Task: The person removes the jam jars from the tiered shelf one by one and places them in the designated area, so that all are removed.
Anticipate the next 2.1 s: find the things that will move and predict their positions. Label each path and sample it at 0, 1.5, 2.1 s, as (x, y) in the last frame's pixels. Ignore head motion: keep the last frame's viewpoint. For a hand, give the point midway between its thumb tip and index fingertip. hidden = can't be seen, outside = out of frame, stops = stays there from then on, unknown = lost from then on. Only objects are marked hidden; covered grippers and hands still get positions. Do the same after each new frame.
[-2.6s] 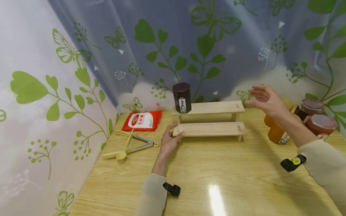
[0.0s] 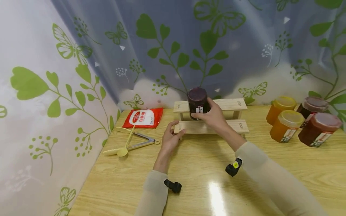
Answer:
dark purple jam jar: (198, 104) (277, 133) (306, 142)
right hand: (195, 106) (269, 130) (293, 137)

